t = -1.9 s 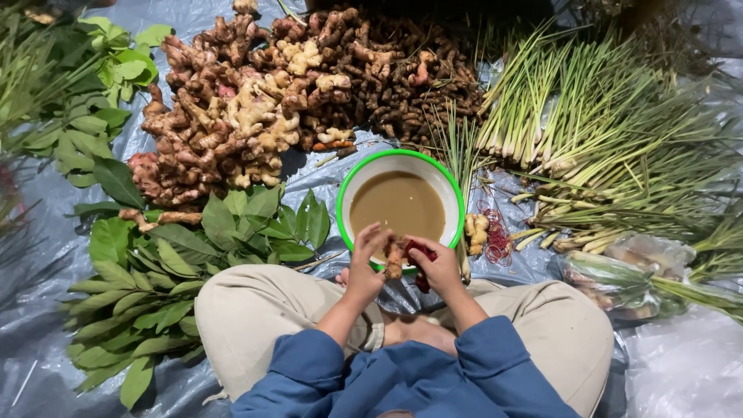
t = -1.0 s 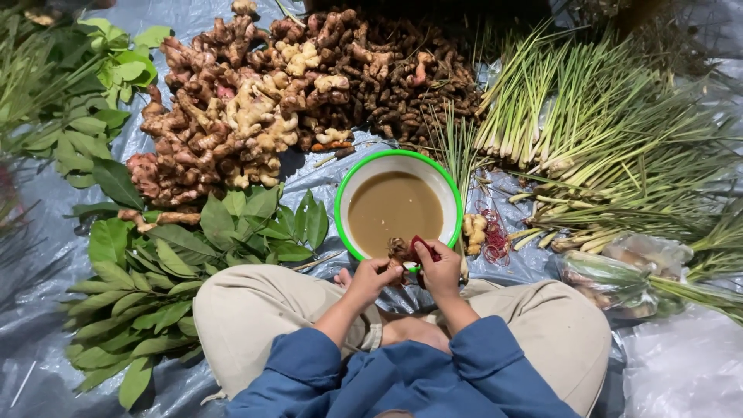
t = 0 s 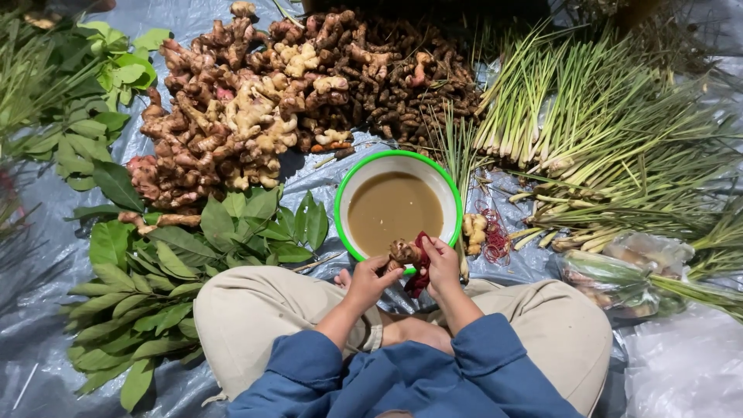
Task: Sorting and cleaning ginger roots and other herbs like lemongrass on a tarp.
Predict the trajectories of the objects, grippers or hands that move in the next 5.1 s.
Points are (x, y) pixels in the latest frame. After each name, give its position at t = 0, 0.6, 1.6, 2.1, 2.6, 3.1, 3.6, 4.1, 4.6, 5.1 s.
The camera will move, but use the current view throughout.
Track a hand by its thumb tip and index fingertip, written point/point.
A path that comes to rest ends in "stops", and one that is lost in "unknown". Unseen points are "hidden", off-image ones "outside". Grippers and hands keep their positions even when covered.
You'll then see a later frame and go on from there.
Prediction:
knobby brown ginger root: (403, 252) (397, 252) (403, 255) (393, 248) (387, 242) (389, 242) (385, 260) (393, 266) (377, 250) (389, 265)
dark red cloth: (420, 267) (420, 264) (423, 273) (425, 271) (420, 278) (416, 271) (413, 254) (416, 254) (411, 262) (414, 263)
left hand: (406, 273)/(395, 275) (395, 270)/(393, 244) (393, 266)/(401, 249) (381, 251)/(391, 243) (382, 249)/(382, 236) (384, 252)/(382, 235) (398, 266)/(394, 250) (402, 268)/(402, 259) (391, 261)/(376, 234) (389, 253)/(396, 249)
right hand: (425, 236)/(421, 241) (420, 243)/(417, 242) (417, 244)/(412, 251) (418, 245)/(414, 250) (401, 288)/(405, 288) (404, 285)/(400, 276) (403, 256)/(401, 236) (406, 249)/(410, 255) (399, 256)/(402, 246) (402, 255)/(399, 237)

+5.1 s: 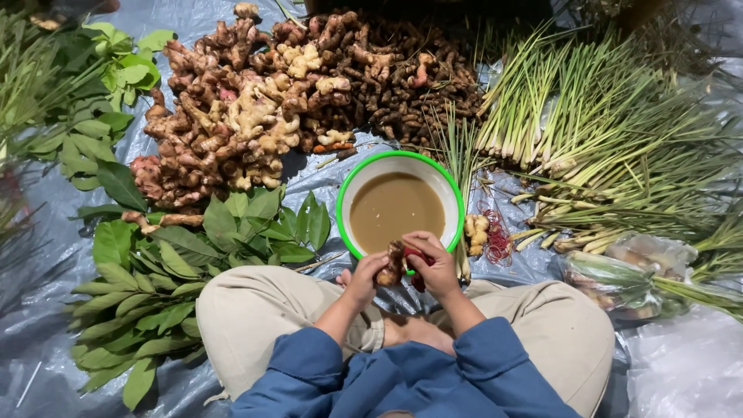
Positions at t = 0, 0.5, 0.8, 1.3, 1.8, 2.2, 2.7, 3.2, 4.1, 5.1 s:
knobby brown ginger root: (391, 265) (395, 285) (393, 282) (396, 281) (392, 279) (396, 279) (399, 255) (397, 258) (440, 242) (472, 247)
dark red cloth: (416, 262) (409, 258) (412, 264) (412, 265) (415, 269) (412, 264) (424, 262) (425, 259) (463, 245) (476, 225)
left hand: (391, 253)/(398, 249) (402, 276)/(404, 268) (399, 270)/(406, 263) (402, 276)/(402, 270) (396, 263)/(402, 262) (400, 271)/(399, 265) (402, 268)/(395, 241) (401, 272)/(393, 248) (401, 266)/(394, 247) (389, 263)/(390, 251)
right hand: (404, 254)/(402, 237) (397, 257)/(404, 259) (401, 255)/(400, 256) (399, 256)/(404, 259) (404, 258)/(401, 247) (396, 260)/(403, 255) (436, 235)/(430, 240) (420, 242)/(422, 238) (455, 225)/(470, 217) (465, 229)/(472, 221)

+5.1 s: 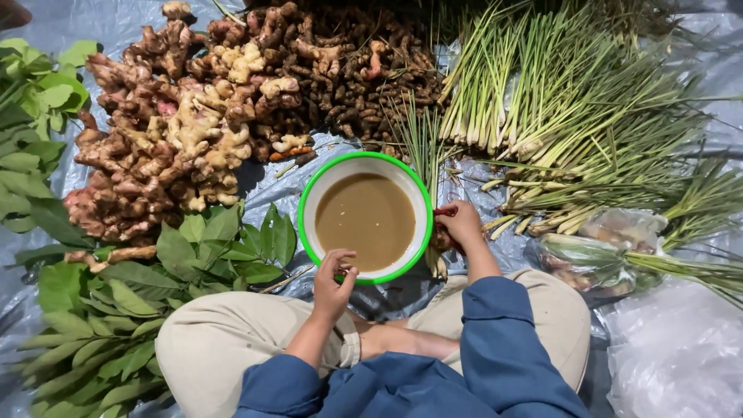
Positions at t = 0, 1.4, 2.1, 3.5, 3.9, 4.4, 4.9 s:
dark red cloth: (445, 214) (452, 215) (442, 212) (376, 243) (387, 246) (399, 246) (386, 251)
orange turmeric root: (290, 153) (290, 153) (290, 153) (319, 204) (346, 261) (348, 253) (352, 251)
left hand: (355, 267)/(354, 256) (336, 212)/(322, 190) (294, 174)/(291, 165) (331, 225)/(319, 195) (355, 275)/(336, 249) (354, 259)/(339, 240) (359, 258)/(346, 240)
right hand: (434, 219)/(441, 210) (446, 209)/(447, 199) (434, 207)/(436, 197) (375, 246)/(378, 242) (385, 237)/(392, 252) (387, 256)/(390, 241) (383, 250)/(386, 255)

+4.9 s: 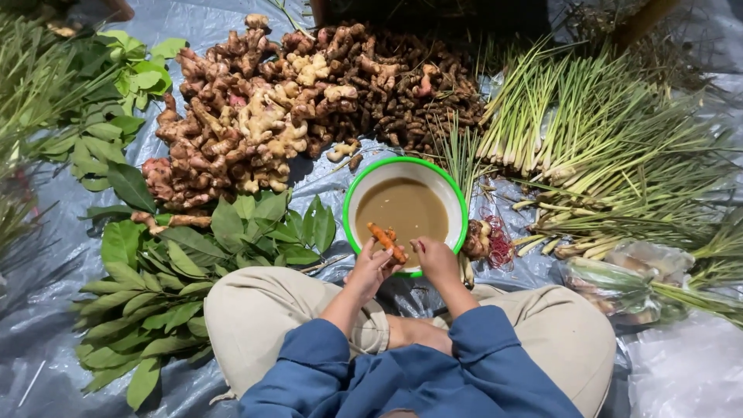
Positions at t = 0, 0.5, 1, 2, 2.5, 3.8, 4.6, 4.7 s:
left hand: (391, 249)/(380, 233) (393, 252)/(383, 234) (387, 242)/(378, 236) (406, 249)/(393, 258) (395, 248)/(381, 255) (403, 259)/(385, 263) (391, 248)/(386, 240) (392, 247)/(387, 240)
right hand: (416, 244)/(417, 251) (415, 245)/(421, 257) (426, 247)/(427, 228) (407, 239)/(408, 246) (422, 234)/(417, 235) (414, 235)/(413, 233) (393, 251)/(399, 242) (394, 249)/(399, 244)

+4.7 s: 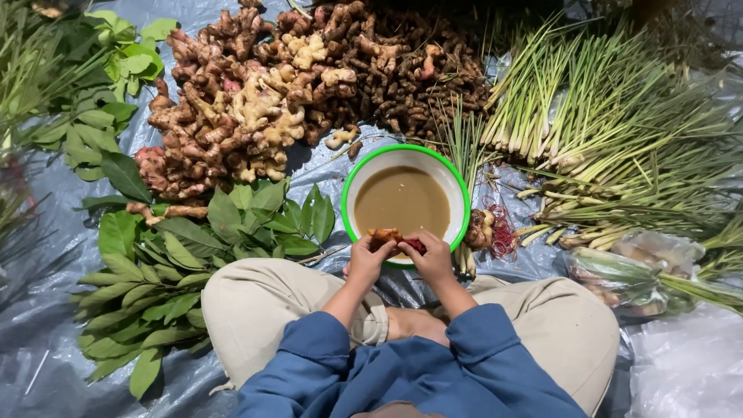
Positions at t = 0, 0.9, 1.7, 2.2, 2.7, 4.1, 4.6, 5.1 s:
dark red cloth: (414, 246) (419, 244) (427, 241) (415, 244) (420, 256) (425, 265) (421, 259) (423, 267)
orange turmeric root: (385, 235) (390, 235) (399, 238) (390, 236) (394, 246) (397, 249) (393, 239) (395, 248)
right hand: (398, 244)/(403, 238) (401, 242)/(405, 236) (417, 235)/(420, 232) (398, 247)/(403, 234) (401, 252)/(403, 246) (407, 254)/(408, 247) (401, 259)/(404, 244) (405, 251)/(406, 245)

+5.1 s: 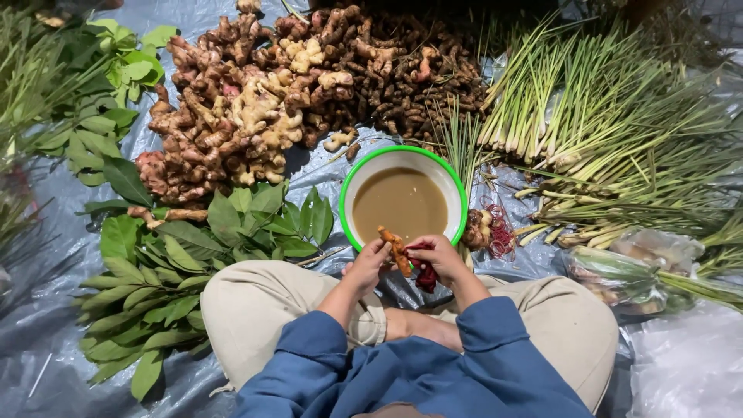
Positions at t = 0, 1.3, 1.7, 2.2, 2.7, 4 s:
dark red cloth: (424, 268) (417, 260) (415, 260) (413, 266) (414, 266) (415, 250)
orange turmeric root: (396, 250) (384, 235) (382, 237) (385, 239) (385, 238) (388, 229)
left hand: (390, 242)/(396, 240) (382, 234)/(380, 233) (382, 233)/(381, 234) (379, 232)/(384, 239) (379, 232)/(381, 238) (394, 246)/(392, 224)
right hand: (406, 253)/(407, 247) (402, 245)/(402, 231) (410, 240)/(405, 227) (400, 255)/(398, 238) (404, 248)/(400, 235) (396, 253)/(403, 243)

